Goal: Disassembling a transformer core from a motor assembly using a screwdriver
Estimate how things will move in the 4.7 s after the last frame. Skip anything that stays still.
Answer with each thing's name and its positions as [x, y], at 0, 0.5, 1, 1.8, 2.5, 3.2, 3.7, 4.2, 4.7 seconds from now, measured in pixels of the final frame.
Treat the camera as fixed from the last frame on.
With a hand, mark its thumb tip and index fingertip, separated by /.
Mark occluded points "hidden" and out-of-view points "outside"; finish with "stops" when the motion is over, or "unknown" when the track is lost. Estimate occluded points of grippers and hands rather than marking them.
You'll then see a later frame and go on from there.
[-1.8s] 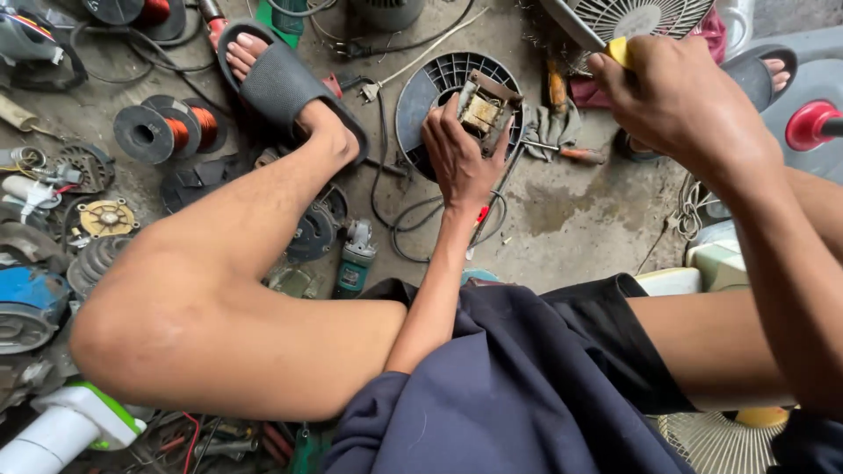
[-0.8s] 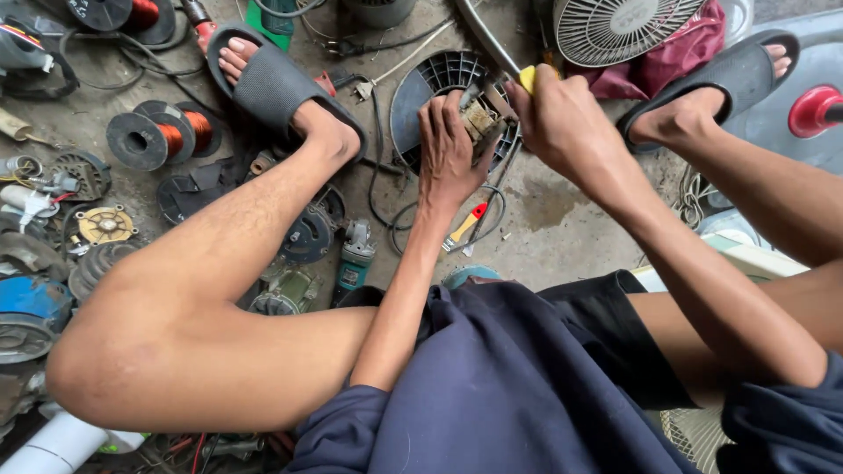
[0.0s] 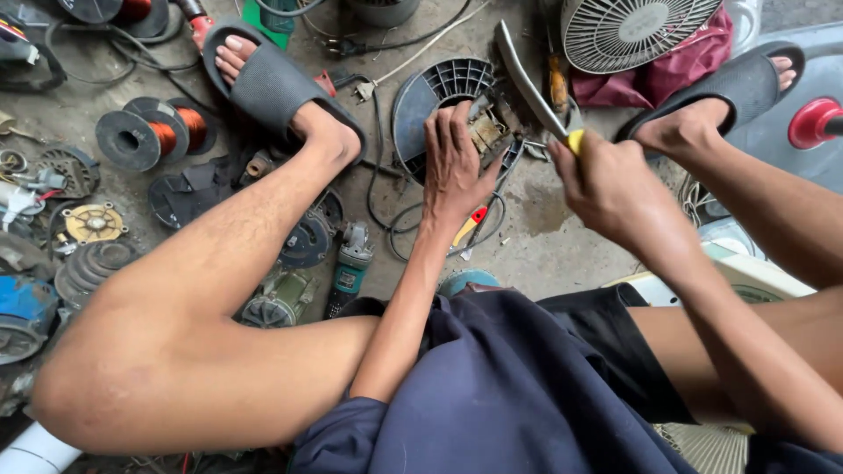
wire brush with yellow handle: [547, 112] [541, 82] [528, 91] [539, 96] [602, 69] [591, 75] [582, 56] [580, 51] [576, 52]
small rusty transformer core: [490, 128] [501, 132] [492, 133] [491, 136] [501, 138] [520, 140] stops
left hand: [506, 150]/[469, 102] [510, 146]/[474, 101] [506, 147]/[468, 102] [507, 147]/[465, 107] [508, 142]/[466, 93] [407, 110]/[432, 118] [397, 94]/[441, 78] [428, 61]/[435, 72] [409, 51]/[418, 70]
right hand: [556, 141]/[589, 172] [548, 114]/[572, 138] [535, 127]/[554, 152] [547, 123]/[577, 142] [610, 94]/[635, 126] [603, 112]/[625, 141] [596, 92]/[612, 120] [597, 90]/[612, 118] [588, 84]/[605, 113]

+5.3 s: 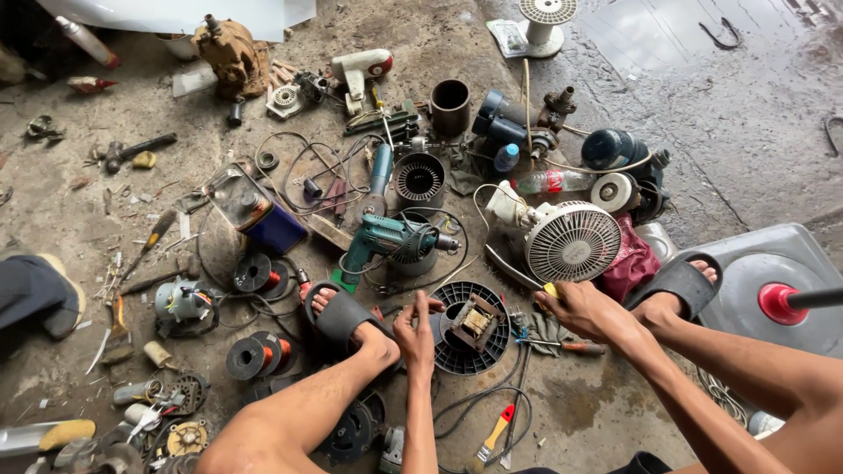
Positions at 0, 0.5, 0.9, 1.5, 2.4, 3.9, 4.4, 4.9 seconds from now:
wire brush with yellow handle: [527, 279] [529, 281] [530, 279] [541, 280] [503, 290] [505, 311] [477, 284] [500, 298]
left hand: [427, 294]/[441, 302] [510, 334]/[466, 305] [501, 337]/[466, 312] [495, 327]/[459, 308] [504, 316]/[463, 303] [508, 317]/[464, 303] [508, 321]/[464, 309] [510, 326]/[465, 313]
right hand: [541, 294]/[561, 309] [545, 297]/[563, 312] [546, 294]/[565, 310] [558, 299]/[579, 313] [518, 311]/[540, 322] [511, 332]/[539, 351] [487, 312]/[509, 323] [505, 324]/[536, 334]

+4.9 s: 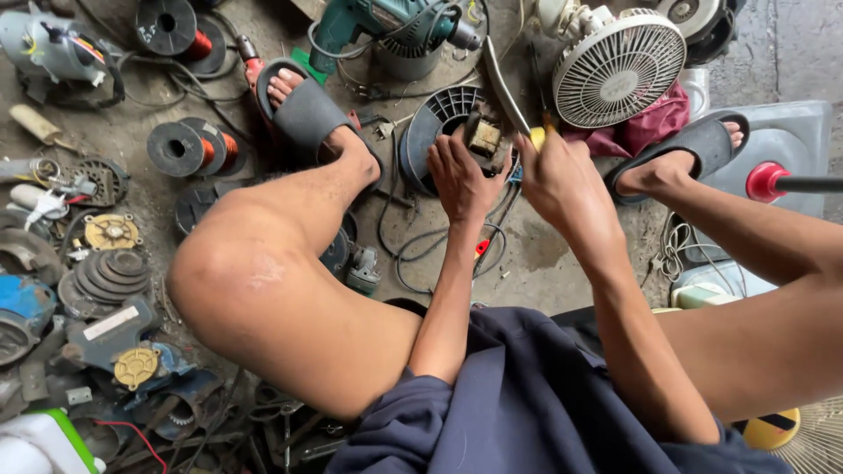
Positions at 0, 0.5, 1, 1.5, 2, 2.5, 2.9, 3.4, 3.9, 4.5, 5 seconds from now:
wire brush with yellow handle: [515, 112] [504, 112] [506, 91] [509, 134] [494, 98] [508, 112] [500, 96] [506, 111] [512, 112] [492, 126] [511, 115]
right hand: [512, 144]/[539, 163] [507, 140]/[525, 165] [516, 116]/[538, 146] [519, 164]/[544, 184] [503, 131]/[523, 152] [509, 144]/[531, 163] [499, 126]/[512, 140] [506, 136]/[525, 162] [506, 140]/[525, 156] [511, 154]/[537, 182] [530, 126]/[560, 160]

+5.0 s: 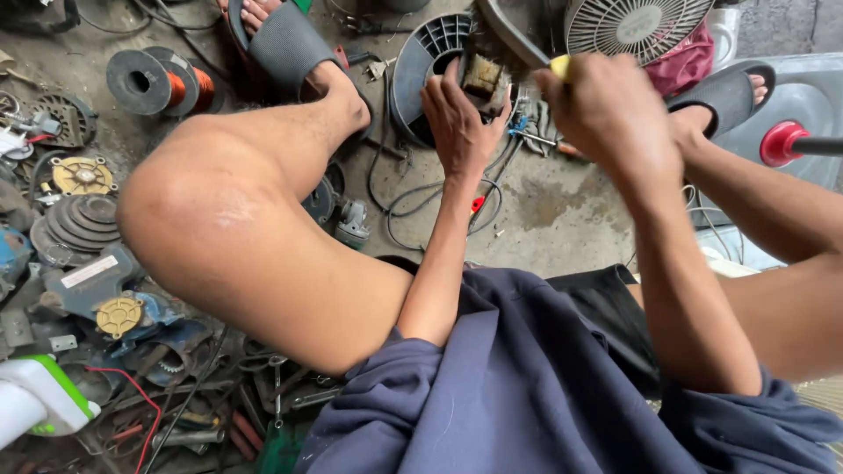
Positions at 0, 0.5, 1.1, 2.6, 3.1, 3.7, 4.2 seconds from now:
wire brush with yellow handle: [526, 47] outside [496, 12] [544, 37] [527, 56] [558, 19] [537, 55]
small rusty transformer core: [485, 76] [482, 63] [477, 78] [476, 81] [475, 78] [472, 61] [472, 73]
left hand: [506, 87]/[456, 57] [501, 88]/[452, 57] [493, 101]/[458, 52] [486, 107]/[460, 55] [486, 105]/[459, 54] stops
right hand: [547, 62]/[576, 105] [496, 22]/[528, 43] [506, 30]/[534, 55] [550, 59]/[588, 95] [540, 67]/[564, 100] [547, 40]/[576, 72] [552, 76]/[572, 106]

